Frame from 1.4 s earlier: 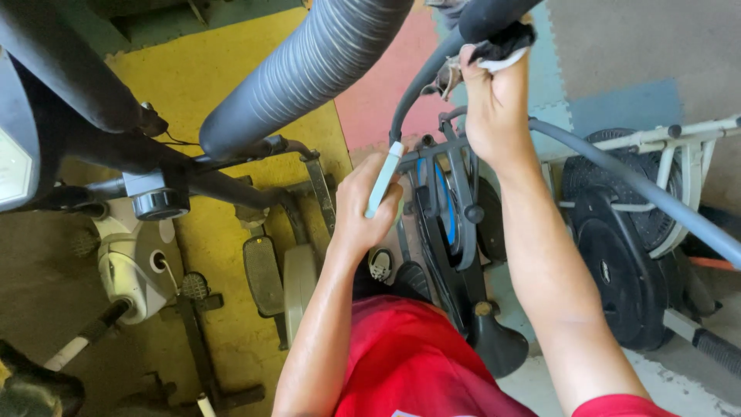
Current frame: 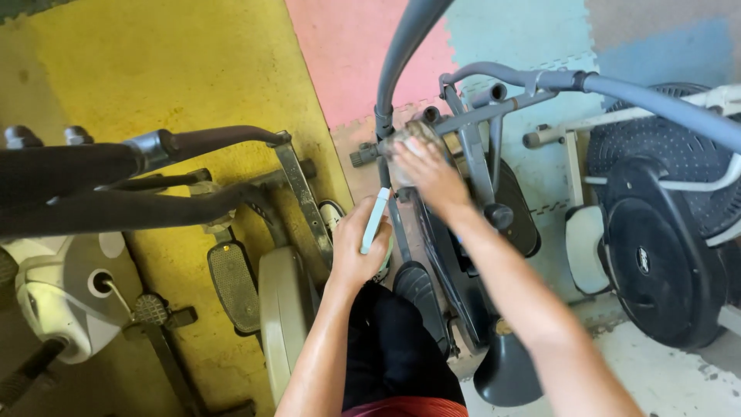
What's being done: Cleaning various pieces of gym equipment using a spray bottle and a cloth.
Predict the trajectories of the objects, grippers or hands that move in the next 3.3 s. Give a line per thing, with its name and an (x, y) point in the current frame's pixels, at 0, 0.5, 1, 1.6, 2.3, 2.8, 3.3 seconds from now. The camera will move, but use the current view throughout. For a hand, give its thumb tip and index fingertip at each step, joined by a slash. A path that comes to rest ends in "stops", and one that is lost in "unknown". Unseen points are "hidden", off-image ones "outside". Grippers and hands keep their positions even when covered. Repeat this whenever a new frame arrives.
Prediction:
mint green spray bottle: (375, 225) (405, 196) (411, 190) (416, 192) (422, 190) (431, 192) (451, 200)
gray cleaning cloth: (413, 144) (488, 112) (487, 93) (468, 91) (445, 161) (440, 191) (502, 204)
left hand: (383, 225)/(389, 200) (410, 195)/(416, 185) (414, 193)/(424, 163) (422, 194)/(428, 163) (427, 195)/(433, 166) (438, 196)/(443, 168) (456, 201)/(465, 179)
right hand: (426, 171)/(401, 151) (504, 132)/(495, 91) (460, 125)/(474, 88) (468, 99)/(459, 87) (449, 177)/(461, 147) (446, 215)/(443, 185) (516, 217)/(517, 184)

